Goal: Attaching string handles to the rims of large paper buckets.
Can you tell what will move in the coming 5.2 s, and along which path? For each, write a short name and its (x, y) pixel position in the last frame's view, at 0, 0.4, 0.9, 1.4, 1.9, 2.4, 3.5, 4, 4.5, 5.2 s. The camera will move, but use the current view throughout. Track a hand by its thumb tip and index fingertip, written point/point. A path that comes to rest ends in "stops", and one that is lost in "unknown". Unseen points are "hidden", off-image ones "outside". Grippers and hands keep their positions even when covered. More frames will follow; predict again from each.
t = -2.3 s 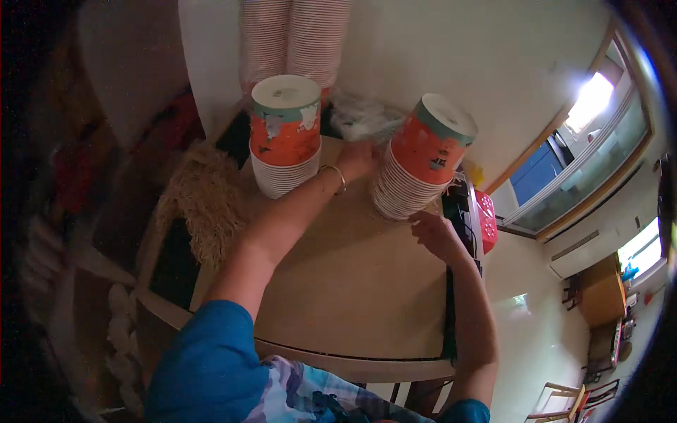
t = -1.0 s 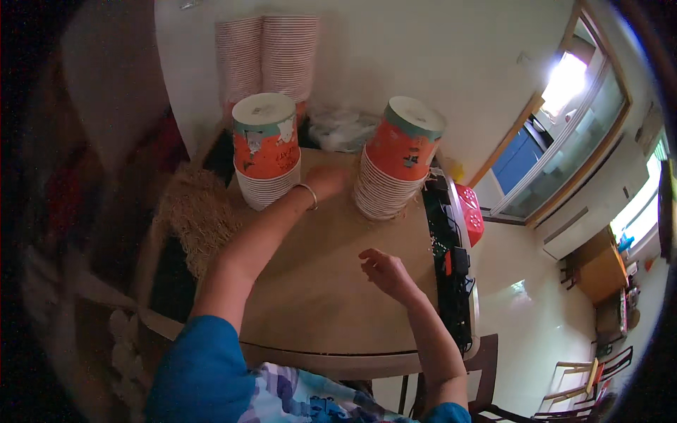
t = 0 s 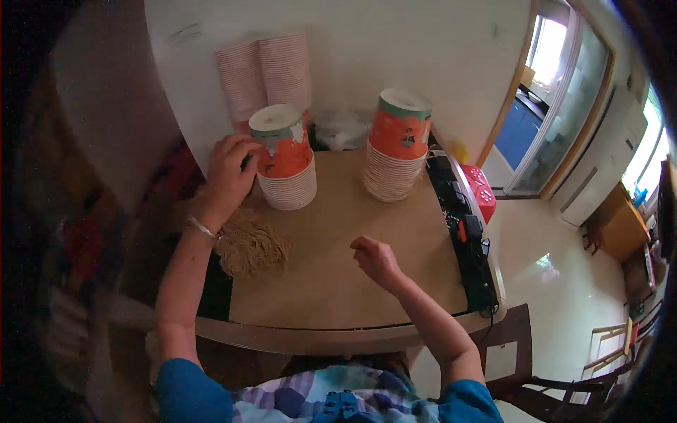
orange Halloween paper bucket: (280, 143) (280, 143) (280, 152) (283, 148) (261, 92) (298, 238) (348, 263) (353, 261) stops
left hand: (254, 157)/(255, 145) (269, 124)/(260, 107) (298, 136)/(278, 104) (297, 132)/(282, 99) (262, 72)/(246, 42) (248, 203)/(271, 202) (291, 253)/(303, 256) (244, 263)/(244, 259) (242, 238)/(241, 232) (246, 250)/(251, 242)
right hand: (355, 257)/(353, 250) (354, 257)/(352, 253) (344, 222)/(343, 219) (317, 200)/(315, 183) (325, 205)/(326, 180) (360, 227)/(368, 190) (386, 249)/(383, 245) (378, 277)/(375, 270) (309, 351)/(304, 346) (305, 352)/(302, 347)

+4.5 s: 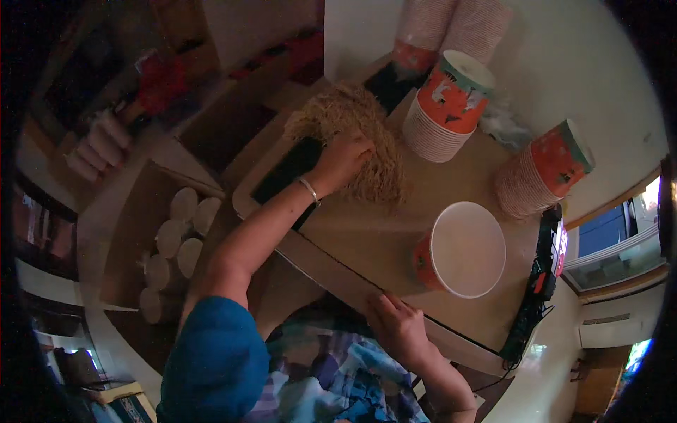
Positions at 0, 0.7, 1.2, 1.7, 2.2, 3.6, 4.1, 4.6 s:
piece of tan string: hidden hidden hidden (354, 210) (415, 278) (426, 334) (428, 333) (419, 329)
left hand: (366, 153)/(369, 147) (361, 168)/(372, 163) (348, 177)/(362, 170) (353, 244)/(357, 238) (401, 287)/(404, 281) (458, 289)/(457, 283) (454, 303)/(462, 297) (451, 298)/(450, 296)
right hand: (373, 312)/(373, 305) (366, 309)/(368, 303) (368, 312)/(369, 307) (369, 298)/(366, 297) (419, 284)/(411, 271) (453, 307)/(450, 302) (450, 313)/(444, 305) (453, 306)/(452, 302)

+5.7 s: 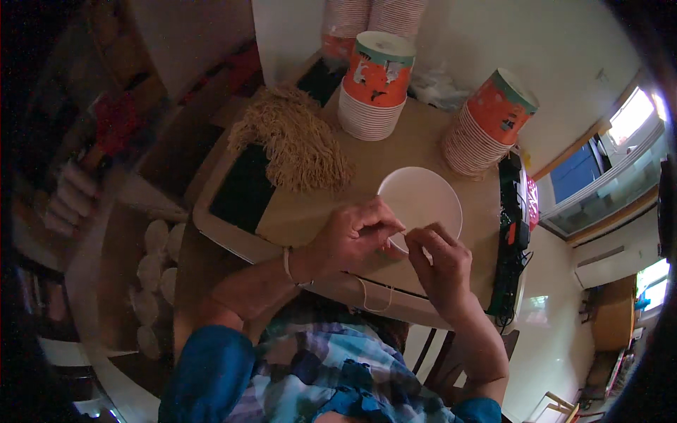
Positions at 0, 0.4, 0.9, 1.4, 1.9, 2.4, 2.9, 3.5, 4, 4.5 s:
piece of tan string: (385, 291) (386, 270) (377, 265) (373, 255) (370, 252) (369, 251) stops
left hand: (393, 233)/(400, 229) (378, 185)/(383, 185) (371, 190)/(380, 184) (373, 191)/(381, 183) (373, 191)/(382, 184) (372, 192)/(380, 184) stops
right hand: (411, 246)/(412, 238) (412, 214)/(413, 209) (401, 207)/(399, 210) (397, 199)/(394, 203) (394, 200)/(391, 202) (394, 197)/(389, 200) (391, 197)/(386, 197) stops

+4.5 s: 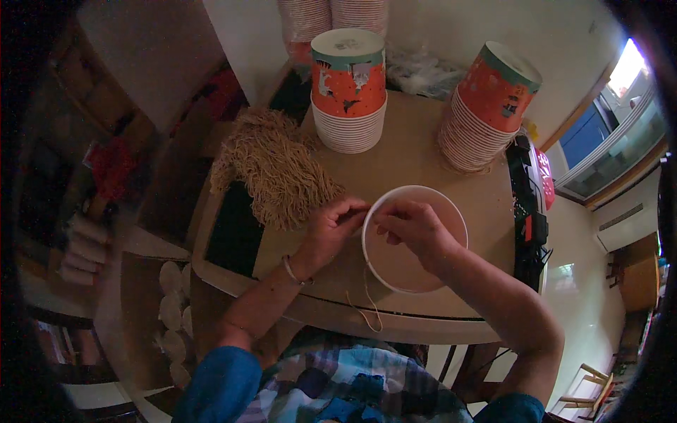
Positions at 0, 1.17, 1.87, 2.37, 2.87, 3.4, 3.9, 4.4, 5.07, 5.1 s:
piece of tan string: (366, 279) (366, 279) (364, 280) (365, 280) (364, 288) (363, 289) (365, 296) (370, 308) stops
left hand: (364, 216)/(368, 210) (363, 219)/(363, 212) (362, 220)/(363, 213) (360, 218)/(364, 209) (343, 204)/(350, 196) (383, 240)/(374, 230) (373, 253)/(371, 252) (373, 282)/(374, 277) (373, 274)/(373, 270) (373, 273)/(373, 269)
right hand: (380, 221)/(375, 220) (378, 220)/(374, 222) (378, 223)/(373, 223) (379, 222)/(375, 222) (388, 223)/(382, 224) (389, 236)/(381, 236) (394, 256)/(392, 261) (389, 284)/(392, 275) (392, 285)/(390, 277) (393, 280)/(389, 275)

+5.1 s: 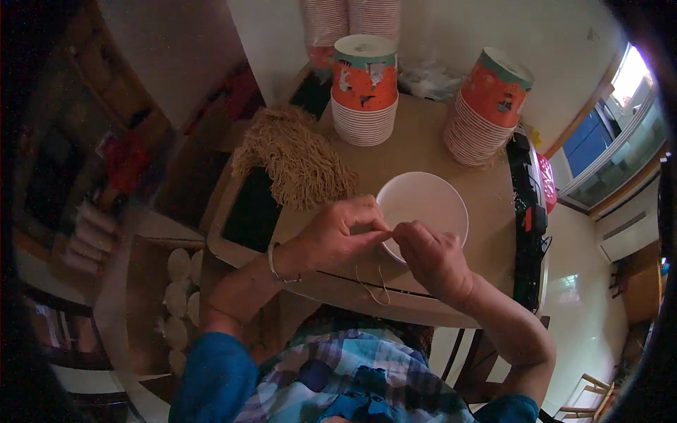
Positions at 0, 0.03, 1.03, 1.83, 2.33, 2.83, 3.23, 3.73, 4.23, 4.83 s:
piece of tan string: (382, 277) (382, 277) (380, 275) (376, 271) (371, 268) (370, 262) stops
left hand: (384, 238)/(384, 235) (384, 237)/(384, 234) (377, 230)/(376, 227) (374, 230)/(377, 227) (375, 232)/(376, 227) (379, 228)/(381, 223) (364, 203)/(367, 202) (369, 208)/(374, 200) stops
right hand: (401, 252)/(400, 242) (402, 248)/(399, 240) (402, 240)/(398, 234) (390, 230)/(387, 207) (389, 236)/(393, 229) (398, 229)/(398, 227) (400, 219)/(399, 221) (391, 218)/(390, 220) (388, 213)/(386, 218) (387, 211)/(385, 216)

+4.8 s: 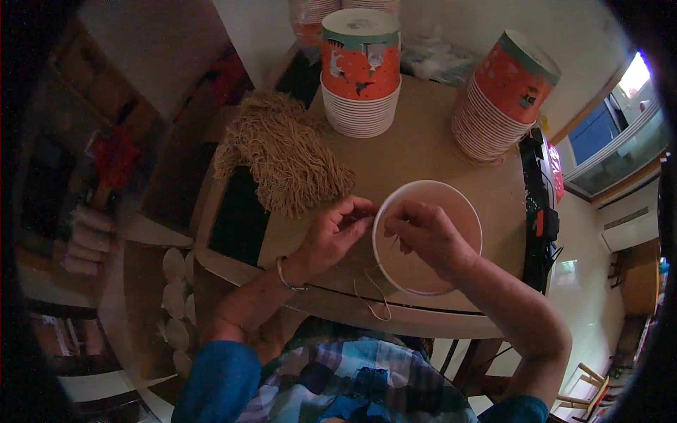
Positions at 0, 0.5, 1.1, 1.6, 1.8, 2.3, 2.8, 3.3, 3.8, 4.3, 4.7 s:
piece of tan string: (369, 277) (369, 278) (368, 274) (377, 284) (373, 281) (373, 239) (362, 239) (377, 242) (377, 213) (378, 200) (373, 201)
left hand: (368, 222)/(376, 209) (372, 223)/(377, 215) (372, 220)/(375, 217) (360, 206)/(365, 209) (349, 200)/(356, 202) (354, 208)/(355, 208) (348, 206)/(349, 206) (352, 214)/(354, 211) (364, 195)/(369, 187) (370, 191)/(379, 176) (365, 191)/(375, 175)
right hand: (389, 225)/(387, 229) (386, 222)/(384, 227) (388, 222)/(385, 227) (390, 242)/(386, 241) (392, 237)/(386, 237) (398, 230)/(391, 232) (397, 222)/(391, 223) (401, 216)/(396, 218) (393, 227)/(385, 216) stops

